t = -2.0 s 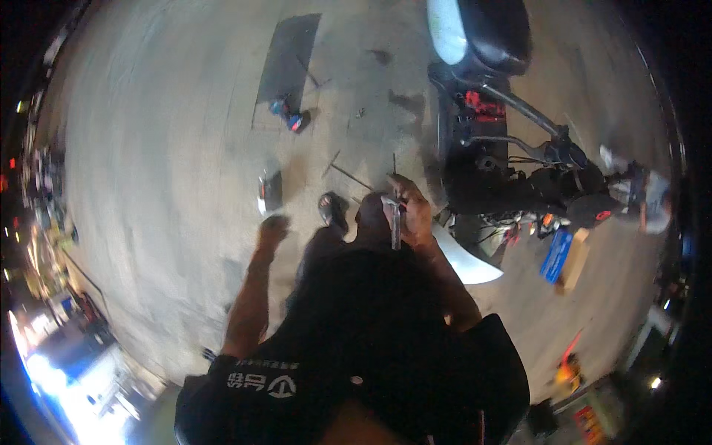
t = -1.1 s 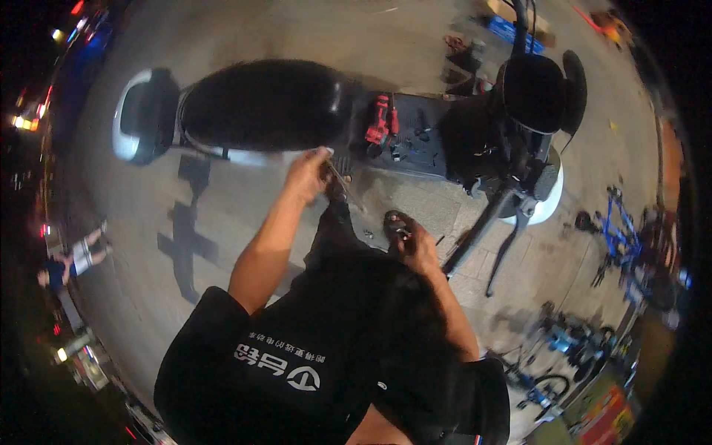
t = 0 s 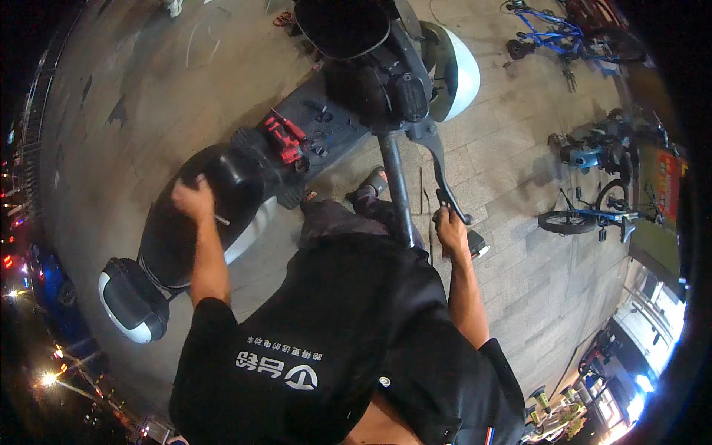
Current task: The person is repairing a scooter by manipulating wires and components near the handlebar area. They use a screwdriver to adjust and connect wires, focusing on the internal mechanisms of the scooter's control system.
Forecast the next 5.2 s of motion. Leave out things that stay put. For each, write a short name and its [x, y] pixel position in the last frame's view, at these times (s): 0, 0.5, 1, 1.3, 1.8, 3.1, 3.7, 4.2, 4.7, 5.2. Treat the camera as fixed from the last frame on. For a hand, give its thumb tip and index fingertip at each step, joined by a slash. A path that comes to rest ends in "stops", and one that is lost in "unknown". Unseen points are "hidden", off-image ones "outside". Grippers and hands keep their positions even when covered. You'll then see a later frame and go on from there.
red utility knife: [413, 249] [432, 253] [368, 271] [356, 271] [407, 263] [337, 245] [337, 252] [325, 282] [340, 279] [372, 182]
black throttle grip with wired switch housing: hidden [380, 112] [349, 199] [339, 207] [326, 201] [314, 206] [327, 205] [327, 200] [327, 199] [320, 198]
left hand: [202, 175]/[181, 178] [388, 145]/[384, 119] [358, 165]/[369, 175] [349, 177]/[362, 171] [328, 149]/[352, 159] [321, 157]/[341, 162] [332, 174]/[349, 158] [333, 177]/[346, 157] [334, 178]/[342, 161] [333, 192]/[347, 189]
right hand: [442, 207]/[440, 202] [430, 204]/[427, 198] [369, 212]/[366, 212] [361, 208]/[352, 214] [434, 252]/[428, 243] [332, 262]/[332, 238] [344, 224]/[345, 219] [340, 217]/[340, 216] [340, 213]/[334, 213] [375, 174]/[370, 176]

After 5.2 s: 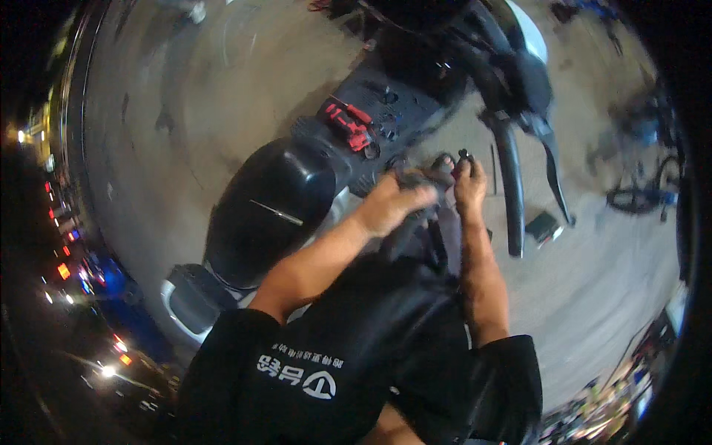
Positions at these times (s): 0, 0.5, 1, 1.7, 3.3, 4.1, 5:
clear-handled screwdriver: [278, 212] [278, 212] [278, 212] hidden hidden hidden [472, 309]
red utility knife: [458, 170] [396, 112] [361, 100] stops
black throttle grip with wired switch housing: [416, 200] [451, 202] [438, 178] [397, 189] [408, 223] [394, 215] [372, 206]
left hand: [432, 193]/[445, 187] [449, 217]/[465, 203] [438, 197]/[445, 195] [414, 127]/[433, 147] [438, 167]/[443, 176] [405, 142]/[435, 167] [350, 131]/[413, 154]
right hand: [461, 162]/[455, 164] [406, 121]/[407, 120] [381, 117]/[380, 119] [358, 218]/[349, 205] [440, 236]/[445, 221] [451, 227]/[458, 205] [438, 270]/[445, 251]

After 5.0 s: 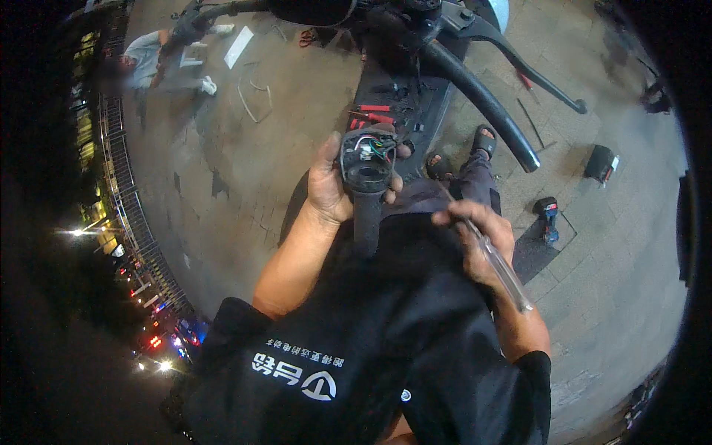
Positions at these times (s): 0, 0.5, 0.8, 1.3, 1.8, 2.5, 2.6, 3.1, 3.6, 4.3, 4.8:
clear-handled screwdriver: [485, 247] [446, 230] [452, 216] [454, 207] [456, 188] [451, 184] [449, 182] [451, 184] [456, 186] [448, 192] [461, 174]
black throttle grip with wired switch housing: [368, 185] [377, 192] [380, 190] [379, 184] [375, 178] [375, 174] [374, 174] [378, 177] stops
left hand: [320, 129]/[389, 126] [338, 134]/[388, 139] [343, 133]/[394, 147] [351, 129]/[395, 142] [348, 121]/[398, 145] [349, 118]/[396, 139] [348, 118]/[395, 139] [356, 122]/[401, 145] [359, 124]/[406, 147] [354, 126]/[400, 143] [360, 127]/[403, 147]
right hand: [454, 225]/[450, 202] [411, 215]/[414, 196] [418, 207]/[422, 190] [422, 195]/[426, 182] [420, 176]/[429, 160] [414, 171]/[424, 155] [413, 170]/[423, 154] [416, 173]/[422, 157] [419, 175]/[426, 159] [416, 175]/[421, 162] [418, 164]/[420, 153]

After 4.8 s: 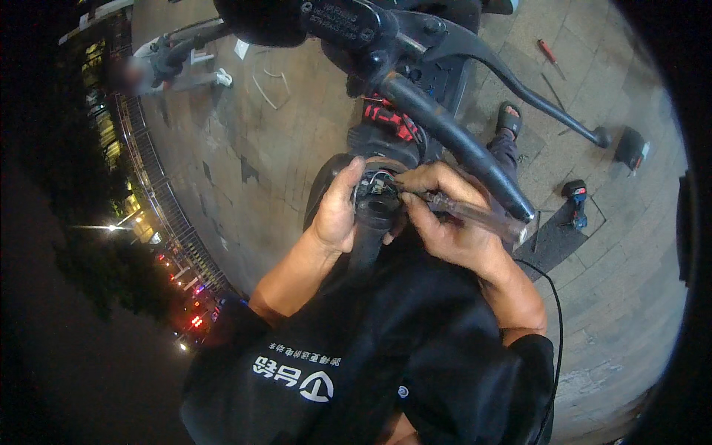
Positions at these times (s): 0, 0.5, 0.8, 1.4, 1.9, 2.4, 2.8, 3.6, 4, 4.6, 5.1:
clear-handled screwdriver: [454, 208] [448, 223] [449, 224] [440, 239] [445, 234] [452, 240] [451, 237] [446, 246] [447, 238] [450, 233] [454, 237]
left hand: [351, 153]/[399, 168] [335, 154]/[390, 174] [334, 156]/[386, 167] [335, 162]/[385, 168] [339, 158]/[388, 168] [333, 159]/[389, 167] [339, 167]/[386, 168] [331, 167]/[382, 171] [334, 168]/[380, 169] [336, 162]/[389, 175] [338, 162]/[391, 175]
right hand: [408, 196]/[409, 187] [409, 209]/[413, 201] [406, 208]/[411, 201] [406, 212]/[410, 208] [406, 213]/[410, 204] [410, 218]/[416, 212] [408, 215]/[415, 208] [405, 226]/[411, 217] [405, 222]/[410, 213] [410, 217]/[417, 210] [413, 220]/[421, 212]

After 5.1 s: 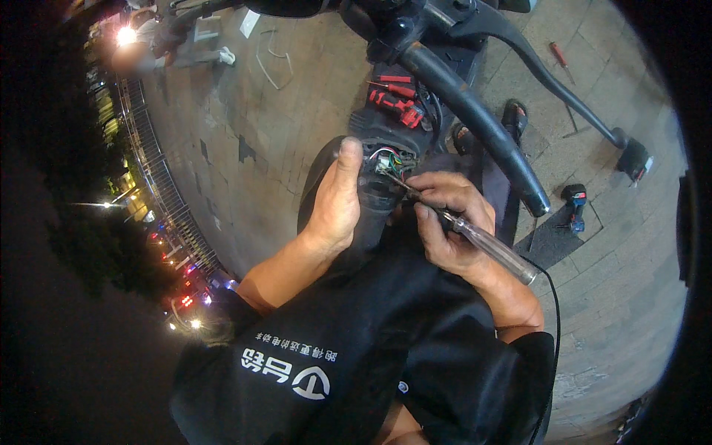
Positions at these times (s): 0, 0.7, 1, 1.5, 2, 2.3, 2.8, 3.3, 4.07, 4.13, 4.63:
clear-handled screwdriver: [458, 225] [458, 213] [453, 213] [456, 200] [441, 230] [460, 193] [437, 236] [434, 237] [447, 232] stops
left hand: [342, 138]/[395, 156] [341, 137]/[396, 152] [342, 136]/[393, 144] [343, 139]/[396, 153] [339, 137]/[396, 147] [344, 140]/[399, 160] [345, 142]/[398, 152] [348, 136]/[402, 147] [344, 134]/[402, 149] [343, 135]/[404, 150] [348, 138]/[402, 140]
right hand: [416, 204]/[426, 196] [418, 192]/[422, 180] [417, 192]/[419, 180] [416, 187]/[412, 171] [405, 194]/[407, 185] [418, 186]/[417, 172] [409, 192]/[408, 193] [408, 196]/[407, 195] [413, 214]/[411, 205] [415, 210]/[413, 206] [416, 206]/[414, 203]

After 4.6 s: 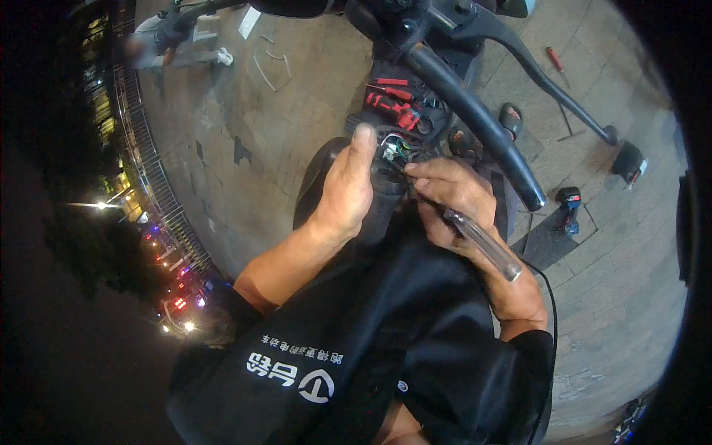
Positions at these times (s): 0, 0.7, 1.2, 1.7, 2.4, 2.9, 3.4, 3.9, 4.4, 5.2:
clear-handled screwdriver: [453, 218] [448, 220] [447, 225] [467, 209] [459, 158] [450, 123] [432, 107] [423, 104] [470, 200] [428, 220]
black throttle grip with wired switch housing: [386, 180] [390, 178] [391, 176] [391, 177] [389, 171] [380, 171] [363, 175] [359, 170] [364, 171] [370, 175]
left hand: [358, 122]/[408, 129] [361, 124]/[404, 138] [359, 124]/[409, 132] [359, 125]/[410, 144] [371, 140]/[387, 149] [351, 132]/[389, 144] [334, 131]/[378, 136] [321, 120]/[379, 141] [323, 121]/[385, 138] [332, 128]/[384, 128]
right hand: [421, 192]/[421, 187] [418, 195]/[418, 190] [418, 195]/[420, 189] [427, 186]/[430, 179] [415, 161]/[418, 148] [408, 140]/[407, 130] [391, 133]/[391, 123] [386, 131]/[390, 117] [427, 182]/[420, 171] [413, 183]/[399, 157]

